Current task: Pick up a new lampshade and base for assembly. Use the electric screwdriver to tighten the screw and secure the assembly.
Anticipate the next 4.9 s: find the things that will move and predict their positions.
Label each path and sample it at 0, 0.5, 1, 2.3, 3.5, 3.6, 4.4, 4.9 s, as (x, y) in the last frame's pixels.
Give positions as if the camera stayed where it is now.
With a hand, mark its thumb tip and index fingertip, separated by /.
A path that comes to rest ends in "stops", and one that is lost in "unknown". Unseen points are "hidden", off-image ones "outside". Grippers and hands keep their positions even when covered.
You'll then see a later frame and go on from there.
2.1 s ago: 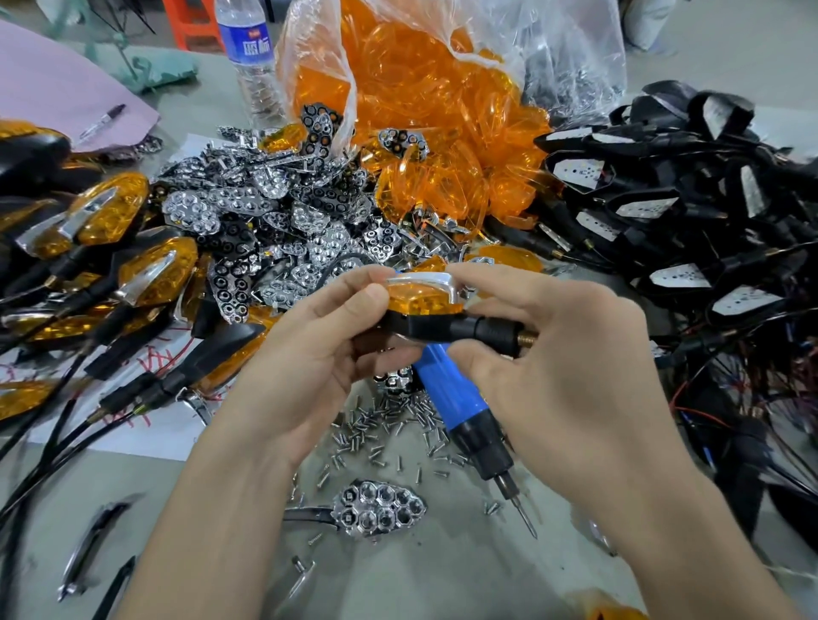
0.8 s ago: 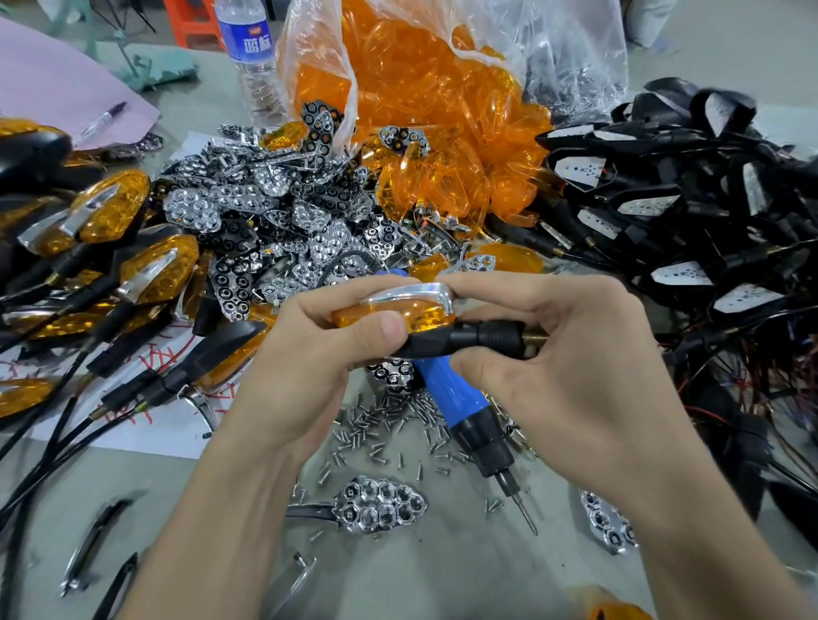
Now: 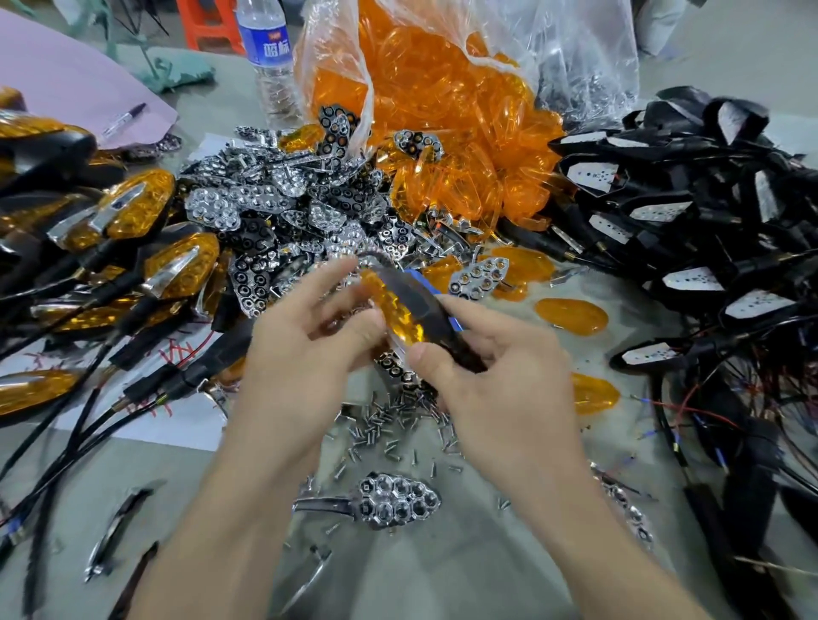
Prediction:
assembled amber and black turn signal: (406, 311) (318, 325) (314, 338) (351, 355) (374, 354) (373, 356) (260, 324) (265, 333)
blue electric screwdriver: (432, 297) (432, 297) (432, 297) (432, 297) (432, 297) (432, 297) (452, 326) (605, 209)
left hand: (380, 313)/(366, 253) (344, 328)/(324, 271) (335, 354)/(334, 335) (370, 396)/(354, 359) (395, 400)/(376, 359) (392, 399)/(376, 361) (272, 342)/(288, 333) (279, 337)/(293, 338)
right hand: (409, 349)/(409, 309) (421, 351)/(400, 332) (394, 398)/(375, 389) (395, 357)/(387, 352) (392, 348)/(413, 349) (434, 325)/(451, 331) (472, 359)/(476, 313) (550, 300)/(576, 236)

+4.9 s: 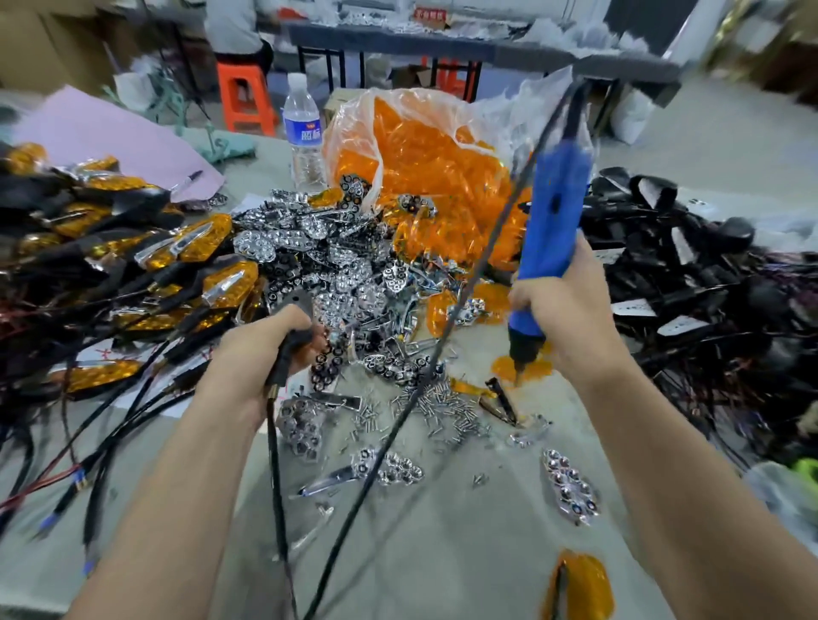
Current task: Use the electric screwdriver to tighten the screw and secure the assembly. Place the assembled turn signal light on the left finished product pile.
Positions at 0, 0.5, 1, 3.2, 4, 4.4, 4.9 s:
assembled amber and black turn signal: (294, 320) (359, 331) (356, 326) (321, 313) hidden hidden hidden
blue electric screwdriver: (550, 236) (563, 271) (542, 279) (502, 292) (467, 338) (464, 346) (448, 307)
left hand: (306, 320)/(313, 328) (379, 346)/(372, 346) (384, 336)/(381, 332) (311, 293)/(345, 303) (247, 281)/(243, 241) (204, 294)/(200, 243) (216, 281)/(212, 243)
right hand: (510, 298)/(528, 253) (501, 281)/(529, 260) (492, 294)/(518, 256) (470, 306)/(468, 284) (432, 321)/(453, 307) (433, 340)/(464, 312) (445, 313)/(460, 316)

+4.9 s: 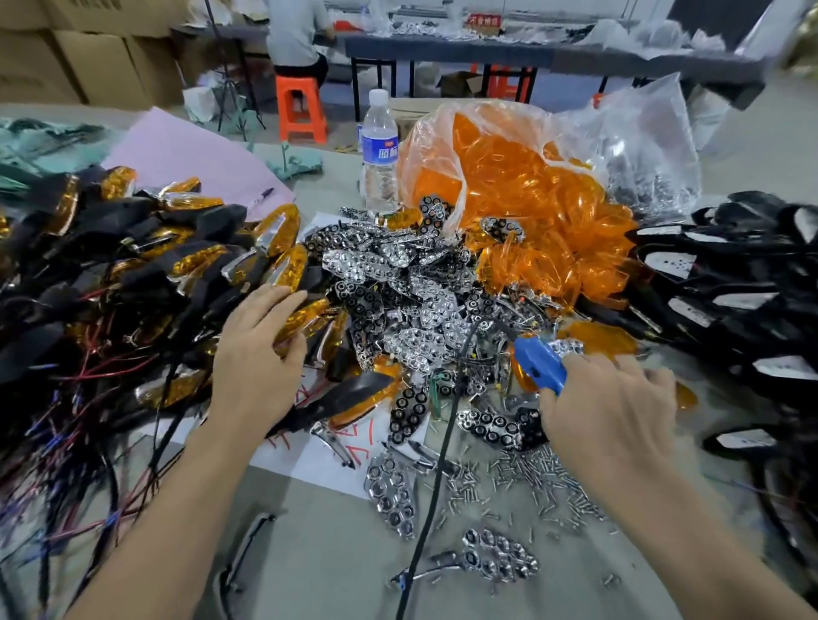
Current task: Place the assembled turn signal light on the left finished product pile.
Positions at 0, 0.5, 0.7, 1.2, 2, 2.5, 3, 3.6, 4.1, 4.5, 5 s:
blue electric screwdriver: (550, 373) (670, 428) stops
amber lampshade lens: hidden hidden hidden hidden hidden (525, 327) (451, 352) (454, 375) (505, 392) (526, 385) (538, 385)
chrome trim strip: hidden hidden hidden hidden hidden hidden hidden (514, 380) (557, 387) (536, 391) (558, 394)
chrome LED reflector plate: hidden hidden hidden (460, 356) (473, 322) stops
left hand: (296, 335)/(295, 295) (366, 348)/(369, 326) (385, 358)/(396, 338) (468, 345)/(471, 317) (482, 331)/(479, 296) (539, 355)/(533, 330) (462, 339)/(467, 327) (448, 382)/(455, 361) (496, 398)/(512, 380) (533, 398)/(538, 373) (538, 404)/(557, 374)
right hand: (550, 384)/(568, 388) (423, 373)/(412, 333) (425, 368)/(411, 348) (474, 329)/(473, 328) (546, 282)/(546, 288) (515, 337)/(528, 349) (547, 366)/(538, 355) (516, 381)/(513, 389) (572, 387)/(576, 386) (543, 404)/(546, 404) (564, 409)/(556, 427)

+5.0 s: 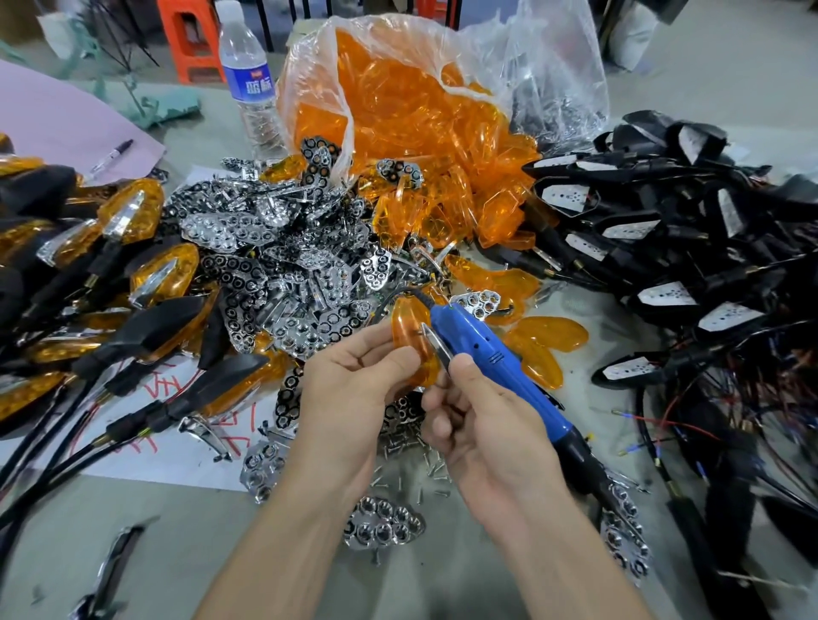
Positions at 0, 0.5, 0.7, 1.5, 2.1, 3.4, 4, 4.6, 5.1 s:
amber lampshade lens: (413, 339) (408, 329) (471, 320) (389, 334) (394, 343) (401, 374) (390, 353) (408, 359) (400, 359)
chrome trim strip: (437, 345) (433, 348) (431, 346) (423, 337) (421, 351) (426, 367) (408, 387) (422, 367) (421, 375)
left hand: (417, 359)/(428, 326) (408, 356)/(411, 314) (463, 349)/(478, 309) (392, 345)/(399, 317) (405, 346)/(400, 324) (415, 362)/(423, 351) (412, 357)/(401, 338) (406, 346)/(400, 345) (403, 345)/(397, 346)
right hand: (446, 359)/(434, 380) (445, 361)/(436, 381) (424, 383)/(416, 402) (431, 360)/(413, 384) (429, 357)/(417, 415) (418, 369)/(431, 427) (395, 406)/(397, 396) (442, 357)/(426, 396) (428, 364)/(409, 404)

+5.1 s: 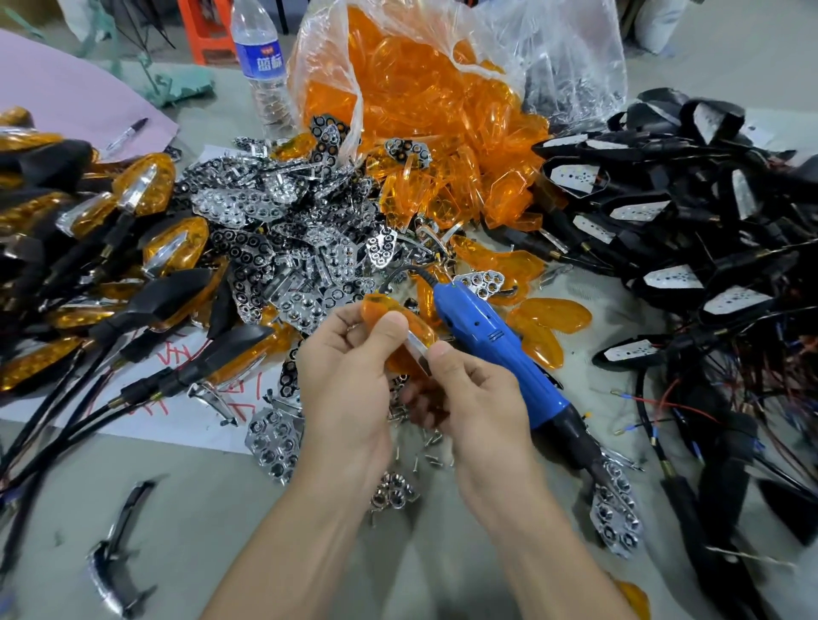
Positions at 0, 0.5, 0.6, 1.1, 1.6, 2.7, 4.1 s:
amber lampshade lens: (396, 332) (414, 346) (415, 347) (411, 346) (415, 363) (427, 406) (443, 358)
chrome trim strip: (417, 349) (423, 364) (423, 365) (428, 369) (436, 376) (427, 387) (424, 366)
left hand: (400, 319)/(393, 319) (431, 347)/(437, 351) (435, 349)/(436, 359) (416, 334)/(434, 336) (435, 378)/(428, 348) (438, 324)/(459, 316) (420, 357)/(416, 323)
right hand: (424, 338)/(403, 377) (415, 384)/(433, 400) (413, 386)/(435, 403) (414, 391)/(426, 385) (435, 352)/(434, 369) (421, 340)/(406, 360) (441, 371)/(424, 350)

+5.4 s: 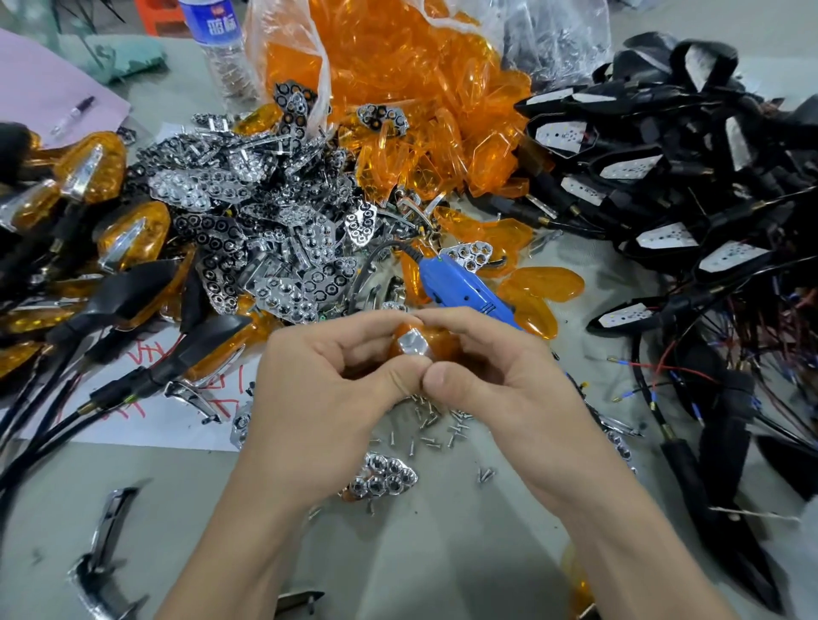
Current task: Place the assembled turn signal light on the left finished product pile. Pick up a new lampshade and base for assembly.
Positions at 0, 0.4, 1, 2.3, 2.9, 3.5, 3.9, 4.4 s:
amber lampshade lens: (426, 343) (425, 379) (441, 374) (449, 379) (432, 452) stops
chrome trim strip: (413, 343) (407, 371) (414, 369) (416, 390) hidden hidden hidden hidden
black lamp base with wires: hidden hidden hidden hidden hidden (705, 410) (710, 436) (618, 368)
left hand: (429, 361)/(440, 313) (430, 391)/(433, 349) (425, 401)/(418, 349) (423, 350)/(422, 368) (458, 343)/(459, 357) (560, 397)/(565, 415) (609, 422)/(615, 427) (600, 405)/(625, 335)
right hand: (415, 378)/(403, 323) (412, 385)/(400, 351) (398, 395)/(414, 375) (415, 408)/(420, 369) (634, 382)/(589, 368) (677, 424)/(700, 374) (716, 389)/(725, 376) (672, 390)/(667, 337)

